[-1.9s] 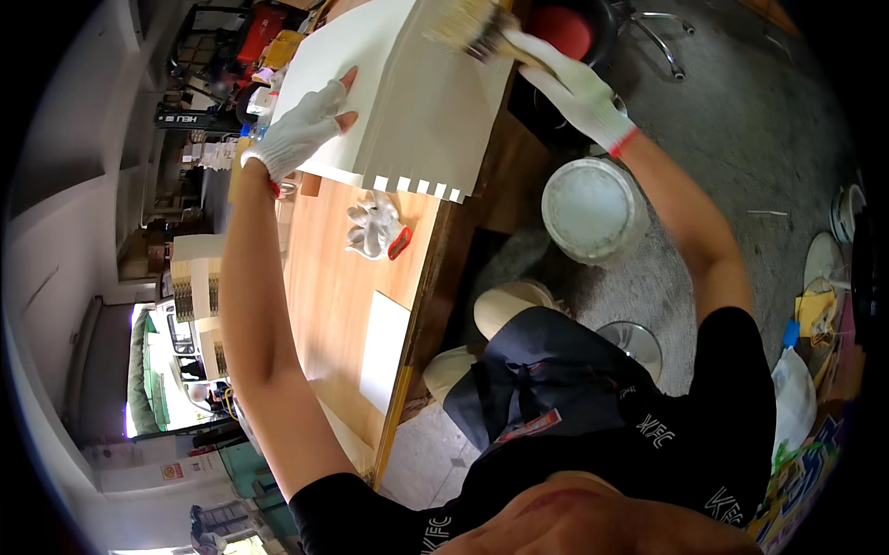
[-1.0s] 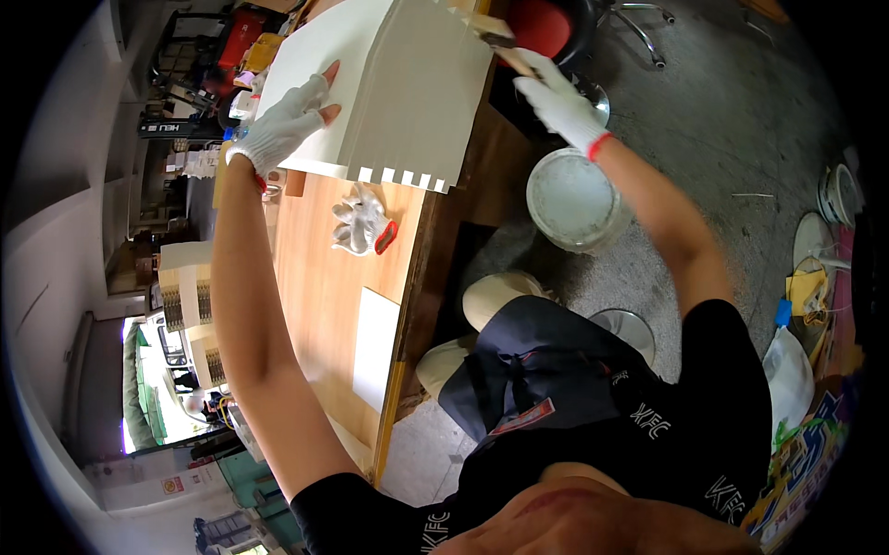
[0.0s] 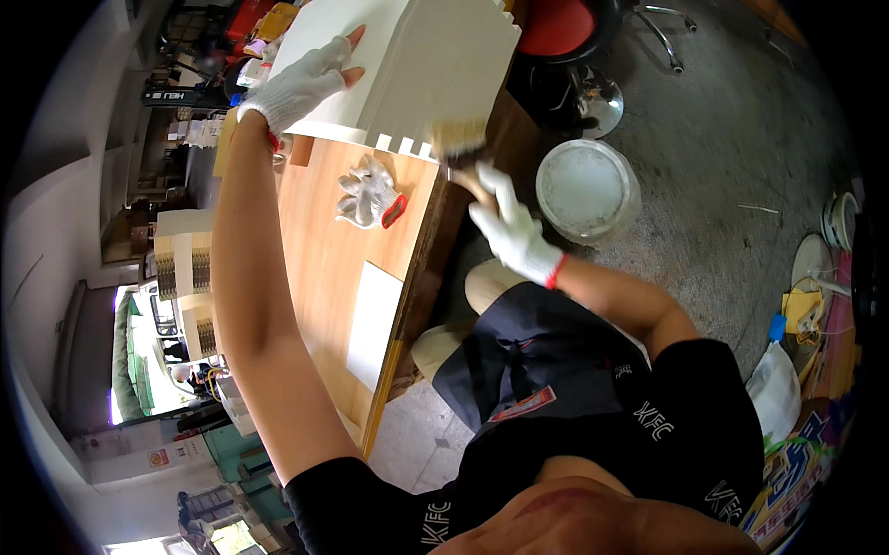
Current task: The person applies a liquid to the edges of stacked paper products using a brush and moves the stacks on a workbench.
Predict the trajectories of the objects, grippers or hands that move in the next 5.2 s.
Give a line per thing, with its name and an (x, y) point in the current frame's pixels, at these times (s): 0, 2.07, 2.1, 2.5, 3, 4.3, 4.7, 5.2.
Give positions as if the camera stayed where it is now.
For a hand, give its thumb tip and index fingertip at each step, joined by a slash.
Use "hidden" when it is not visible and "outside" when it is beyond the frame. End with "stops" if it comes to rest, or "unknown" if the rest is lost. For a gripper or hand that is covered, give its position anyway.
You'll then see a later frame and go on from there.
wide wooden-handled brush: (463, 158) (469, 24) (480, 46) (486, 61) (506, 81) (442, 74) (478, 20) outside
left hand: (365, 71)/(354, 65) (354, 80)/(349, 69) (355, 79)/(351, 65) (350, 81)/(350, 41) (352, 78)/(344, 69) (352, 80)/(340, 76) (355, 82)/(355, 53) (355, 78)/(354, 60)
right hand: (479, 211)/(483, 174) (497, 70)/(495, 35) (500, 89)/(498, 53) (495, 110)/(500, 83) (522, 119)/(524, 88) (464, 135)/(468, 96) (497, 81)/(497, 51) (486, 27)/(493, 0)

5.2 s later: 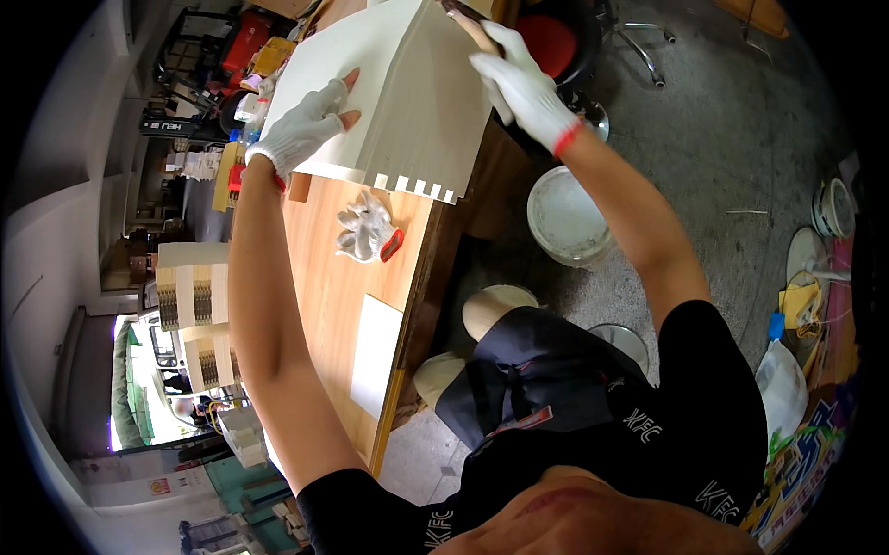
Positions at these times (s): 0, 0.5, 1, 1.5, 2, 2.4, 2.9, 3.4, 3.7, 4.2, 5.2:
wide wooden-handled brush: (460, 14) (483, 88) (492, 67) (486, 111) (446, 129) (472, 73) (456, 10) (410, 244) (496, 61) (469, 167) (582, 215)
left hand: (357, 113)/(355, 95) (354, 117)/(342, 112) (356, 111)/(348, 103) (350, 114)/(351, 77) (358, 112)/(358, 73) (357, 117)/(351, 102) (360, 108)/(362, 78) (359, 108)/(348, 102) (353, 110)/(340, 104) (356, 109)/(360, 76) (306, 150)/(339, 141)
right hand: (477, 62)/(483, 35) (493, 140)/(498, 108) (500, 108)/(508, 85) (506, 171)/(501, 137) (468, 188)/(467, 152) (487, 140)/(489, 104) (465, 60)/(479, 32) (449, 293)/(437, 245) (505, 102)/(511, 78) (473, 216)/(478, 180) (571, 248)/(565, 229)

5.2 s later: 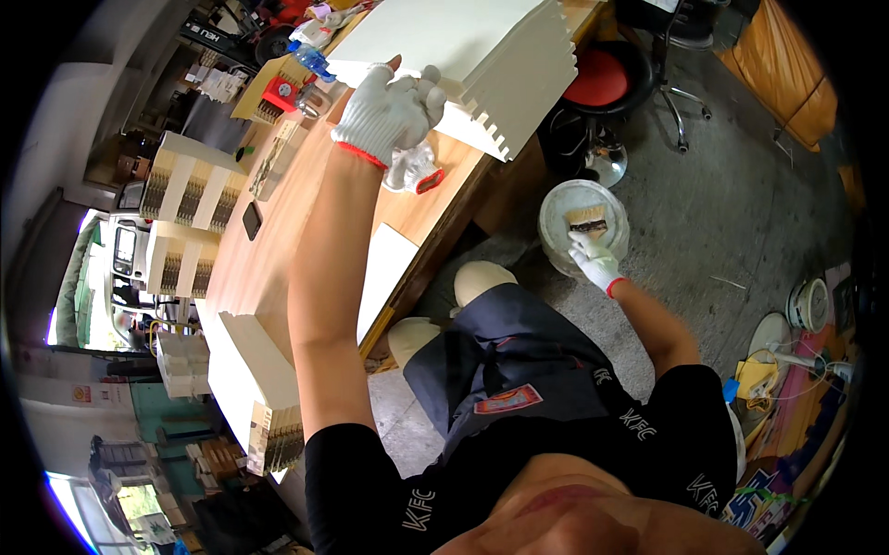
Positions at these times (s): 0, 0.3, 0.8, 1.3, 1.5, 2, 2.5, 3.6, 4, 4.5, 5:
bundle of white sheets with printed edge: (451, 35) (440, 32) (438, 26) (436, 26) (434, 27) (434, 25) (434, 25) (321, 254) (333, 258) (336, 268) (342, 270)
left hand: (393, 66)/(424, 71) (387, 72)/(406, 76) (398, 52)/(412, 57) (406, 51)/(422, 64) (410, 51)/(422, 57) (413, 60)/(422, 59) (406, 63)/(418, 60) (292, 317)/(295, 305) (319, 317)/(314, 313) (363, 350)/(338, 347) (365, 351)/(342, 347)
right hand: (571, 251)/(570, 234) (562, 265)/(557, 256) (556, 274)/(548, 266) (500, 87)/(485, 67) (479, 94)/(462, 78) (485, 107)/(468, 74) (551, 40)/(530, 18) (375, 201)/(380, 179) (383, 217)/(398, 218) (416, 248)/(400, 218) (422, 251)/(402, 219)

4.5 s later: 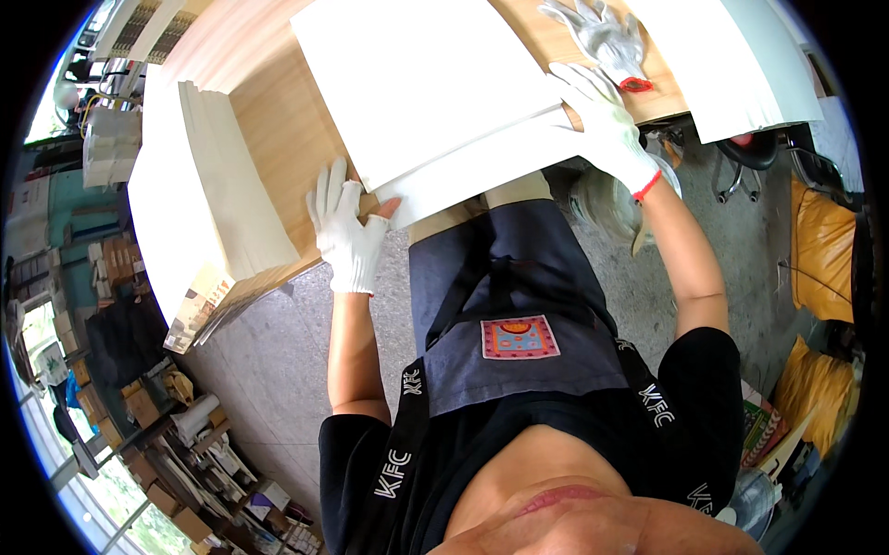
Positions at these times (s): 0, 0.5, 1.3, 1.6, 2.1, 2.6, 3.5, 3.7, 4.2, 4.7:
bundle of white sheets with printed edge: (424, 76) (433, 83) (430, 84) (431, 84) (433, 85) (432, 76) (423, 71) (422, 72) (422, 76) (425, 55)
left hand: (394, 203)/(358, 183) (398, 207)/(366, 186) (394, 209)/(362, 183) (396, 206)/(366, 185) (397, 205)/(367, 185) (433, 216)/(417, 160) (395, 146)/(391, 143) (393, 147)/(386, 145) (395, 152)/(380, 136) (405, 123)/(463, 113)

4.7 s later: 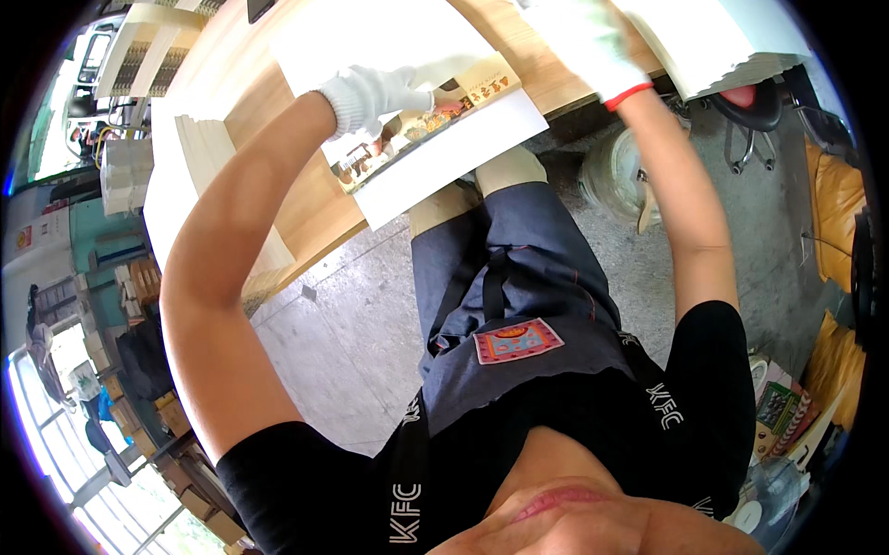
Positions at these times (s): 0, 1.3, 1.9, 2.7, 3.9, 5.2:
bundle of white sheets with printed edge: (389, 58) (381, 98) (370, 72) (338, 86) (182, 245) (169, 230)
loose grey work glove with red cuff: hidden (526, 73) (569, 11) stops
left hand: (381, 125)/(435, 108) (415, 109)/(427, 88) (376, 187)/(387, 168) (325, 144)/(333, 141) (186, 327)/(169, 334) outside
right hand: (523, 27)/outside (534, 88)/(520, 78) (516, 79)/(486, 63) (431, 17)/(418, 22) (206, 187)/(236, 159) (674, 146)/(656, 126)

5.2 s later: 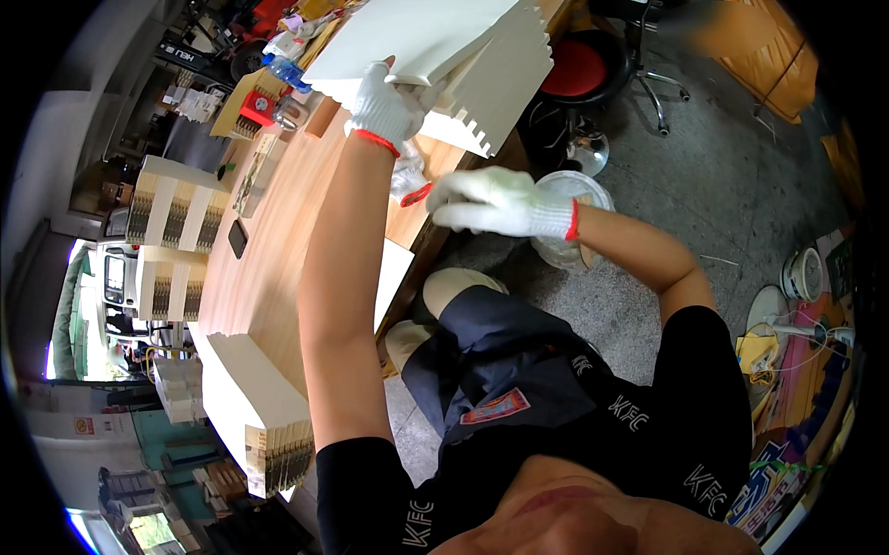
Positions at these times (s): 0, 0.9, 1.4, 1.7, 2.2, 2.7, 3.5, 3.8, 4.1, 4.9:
bundle of white sheets with printed edge: (410, 35) (322, 240) (328, 268) (328, 277) (325, 278) (327, 277) (322, 278) (317, 279) (309, 270) (316, 270)
left hand: (388, 62)/(407, 67) (285, 310)/(292, 286) (344, 348)/(314, 351) (363, 352)/(334, 351) (362, 351)/(326, 347) (362, 350)/(327, 348) (377, 349)/(339, 324) (362, 347)/(339, 324) (333, 327)/(333, 326) (340, 326)/(329, 303)
right hand: (442, 217)/(442, 210) (361, 179)/(367, 164) (371, 224)/(371, 196) (406, 248)/(384, 214) (405, 246)/(379, 218) (406, 246)/(383, 216) (403, 247)/(379, 218) (385, 252)/(369, 232) (358, 261)/(361, 248) (363, 260)/(366, 243)

